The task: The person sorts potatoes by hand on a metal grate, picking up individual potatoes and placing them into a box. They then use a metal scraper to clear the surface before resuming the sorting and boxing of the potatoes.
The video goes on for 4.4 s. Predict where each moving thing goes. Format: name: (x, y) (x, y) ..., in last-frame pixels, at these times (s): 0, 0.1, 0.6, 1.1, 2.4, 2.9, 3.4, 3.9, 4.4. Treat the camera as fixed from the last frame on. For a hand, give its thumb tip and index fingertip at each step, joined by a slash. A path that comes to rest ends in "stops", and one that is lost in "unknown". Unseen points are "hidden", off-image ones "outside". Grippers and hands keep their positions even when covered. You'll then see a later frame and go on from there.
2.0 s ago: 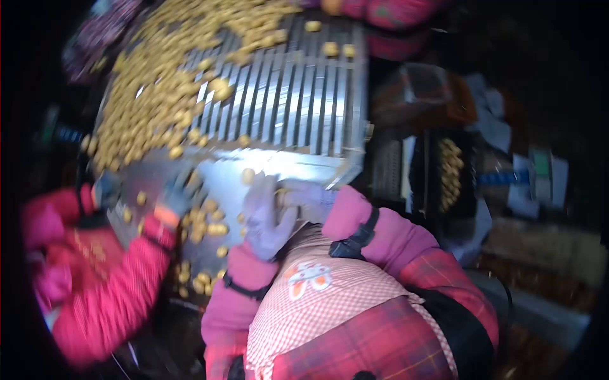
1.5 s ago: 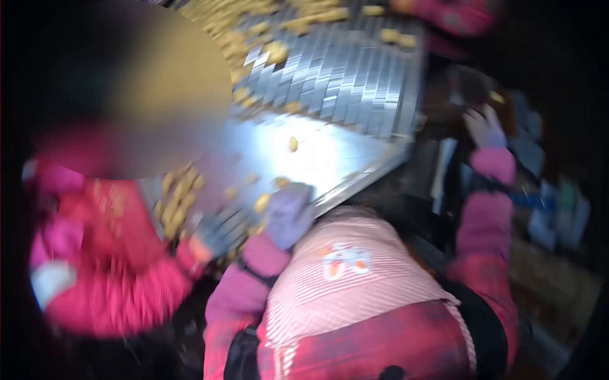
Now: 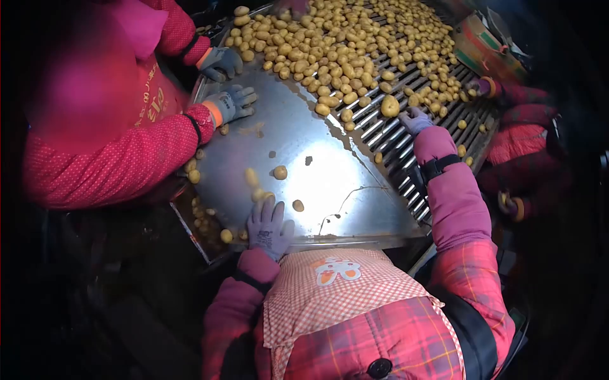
large round potato: (390, 106) (390, 106) (351, 113) (238, 236) (142, 279) hidden hidden hidden hidden
small oval potato: hidden hidden (354, 130) (314, 185) (314, 185) (314, 185) (270, 217) hidden hidden
left hand: (290, 224)/(281, 203) (289, 221)/(279, 200) (287, 221)/(276, 201) (211, 216)/(236, 205) (139, 286)/(139, 282) (166, 265)/(173, 270) (259, 232)/(252, 216) (291, 219)/(278, 200) (289, 220)/(276, 203)
right hand: (395, 115)/(404, 108) (388, 111)/(401, 106) (348, 113)/(349, 103) (301, 197)/(303, 189) (276, 225)/(281, 223) (279, 225)/(281, 221) (292, 221)/(292, 213) (406, 176)/(409, 173) (402, 176)/(407, 174)

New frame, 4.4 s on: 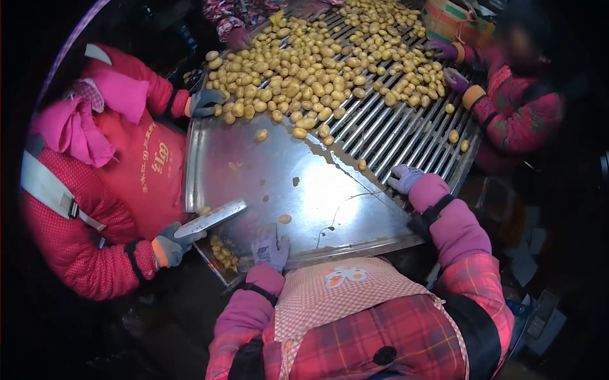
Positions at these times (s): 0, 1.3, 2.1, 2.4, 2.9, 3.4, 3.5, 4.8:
left hand: (285, 238)/(273, 224) (283, 239)/(276, 230) (276, 244)/(265, 231) (254, 248)/(243, 241) (279, 242)/(273, 232) (274, 241)/(268, 232) (274, 241)/(269, 232) (270, 209)/(251, 189)
right hand: (389, 179)/(395, 176) (433, 183)/(439, 175) (420, 205)/(425, 204) (420, 204)/(426, 201) (424, 201)/(431, 193) (427, 199)/(437, 189) (427, 199)/(437, 190) (426, 202)/(433, 193)

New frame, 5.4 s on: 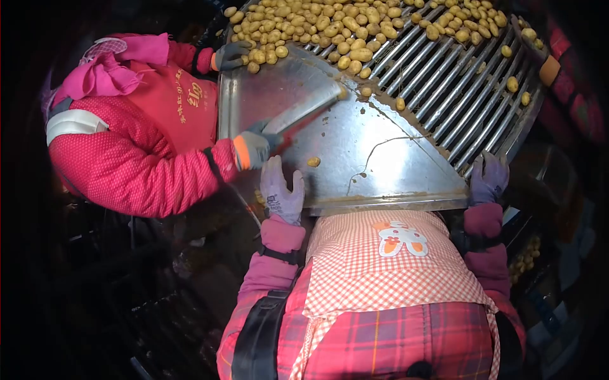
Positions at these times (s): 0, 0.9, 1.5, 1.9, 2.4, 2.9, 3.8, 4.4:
long metal scraper bar: (304, 109) (371, 183) (385, 156) (375, 172) (377, 201) (386, 166) (410, 170) (376, 148)
small blemished potato: (343, 94) (412, 182) (425, 138) (437, 141) hidden hidden hidden hidden
left hand: (297, 174)/(277, 157) (345, 199)/(340, 174) (363, 180)/(354, 168) (344, 201)/(342, 182) (324, 228)/(327, 207) (346, 198)/(343, 179) (386, 193)/(387, 169) (358, 175)/(356, 149)
right hand: (479, 159)/(485, 152) (480, 159)/(487, 152) (435, 156)/(448, 140) (417, 138)/(427, 136) (519, 196)/(509, 198) (528, 173)/(538, 167) (426, 165)/(421, 150) (391, 140)/(381, 124)

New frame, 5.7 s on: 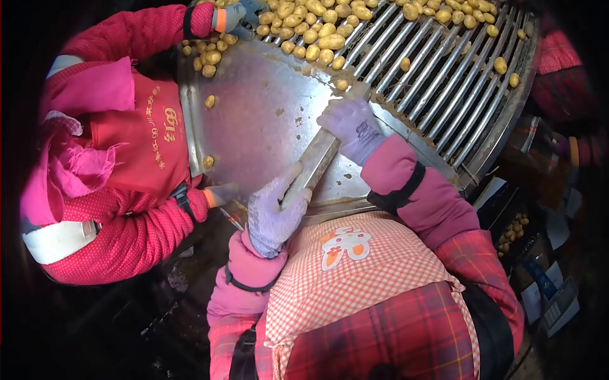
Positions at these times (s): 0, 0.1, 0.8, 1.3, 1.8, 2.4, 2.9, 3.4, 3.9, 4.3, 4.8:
long metal scraper bar: (323, 148) (327, 132) (300, 137) (307, 115) (294, 130) (319, 132) (327, 132) (351, 146) (361, 143) (382, 172) (392, 166)
left hand: (306, 191)/(297, 165) (312, 175)/(303, 151) (288, 181)/(277, 153) (278, 161)/(276, 137) (261, 168)/(260, 144) (284, 176)/(285, 152) (288, 166)/(288, 143) (322, 184)/(316, 158) (331, 185)/(329, 156) (343, 211)/(344, 174) (357, 200)/(355, 170)
right hand: (336, 128)/(325, 121) (341, 117)/(329, 109) (308, 117)/(299, 111) (314, 103)/(308, 96) (310, 117)/(305, 110) (328, 121)/(324, 116) (341, 124)/(335, 112) (363, 132)/(358, 119) (378, 137)/(373, 123) (393, 161)/(390, 145) (404, 159)/(403, 146)

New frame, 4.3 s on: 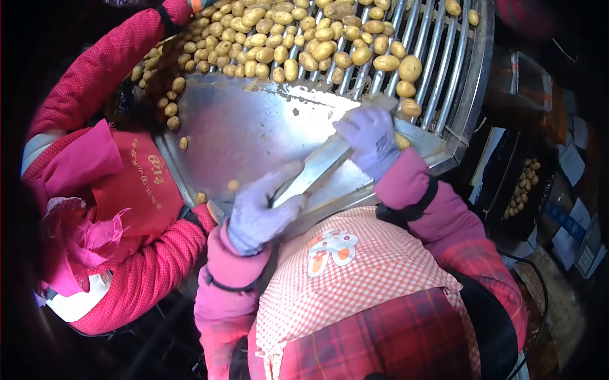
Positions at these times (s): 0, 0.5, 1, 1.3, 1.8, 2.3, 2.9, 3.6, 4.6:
long metal scraper bar: (330, 155) (340, 146) (336, 165) (290, 160) (282, 158) (289, 147) (276, 140) (271, 155) (250, 137)
left hand: (295, 202)/(291, 168) (306, 188)/(303, 162) (307, 209)/(304, 173) (276, 213)/(261, 185) (270, 208)/(256, 184) (286, 194)/(268, 170) (274, 189)/(257, 168) (276, 201)/(255, 180) (257, 175)/(234, 159)
right hand: (346, 141)/(335, 127) (358, 135)/(348, 123) (355, 149)/(340, 133) (306, 144)/(286, 133) (300, 142)/(281, 134) (295, 127)/(282, 122) (284, 122)/(269, 116) (276, 134)/(256, 130) (258, 119)/(239, 115)

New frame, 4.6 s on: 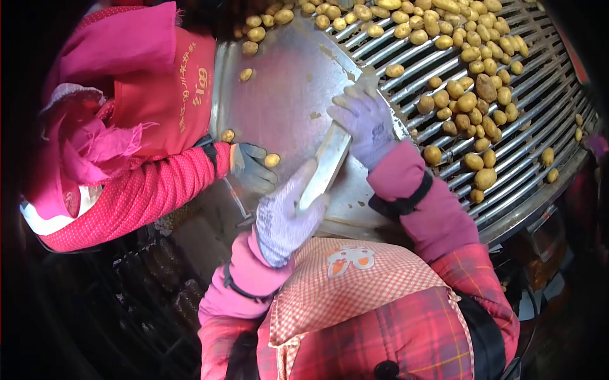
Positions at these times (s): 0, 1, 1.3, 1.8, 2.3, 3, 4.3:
long metal scraper bar: (335, 142) (308, 136) (326, 141) (338, 140) (334, 104) (397, 214) (343, 53)
left hand: (325, 193)/(310, 158) (276, 179)/(278, 150) (316, 195)/(307, 165) (348, 191)/(343, 162) (348, 130)/(357, 144) (404, 215)/(410, 190) (337, 21)/(333, 25)
right hand: (346, 122)/(334, 108) (334, 118)/(328, 110) (329, 121)/(322, 106) (339, 112)/(324, 97) (332, 79)/(306, 66) (415, 256)/(420, 227) (355, 62)/(361, 59)

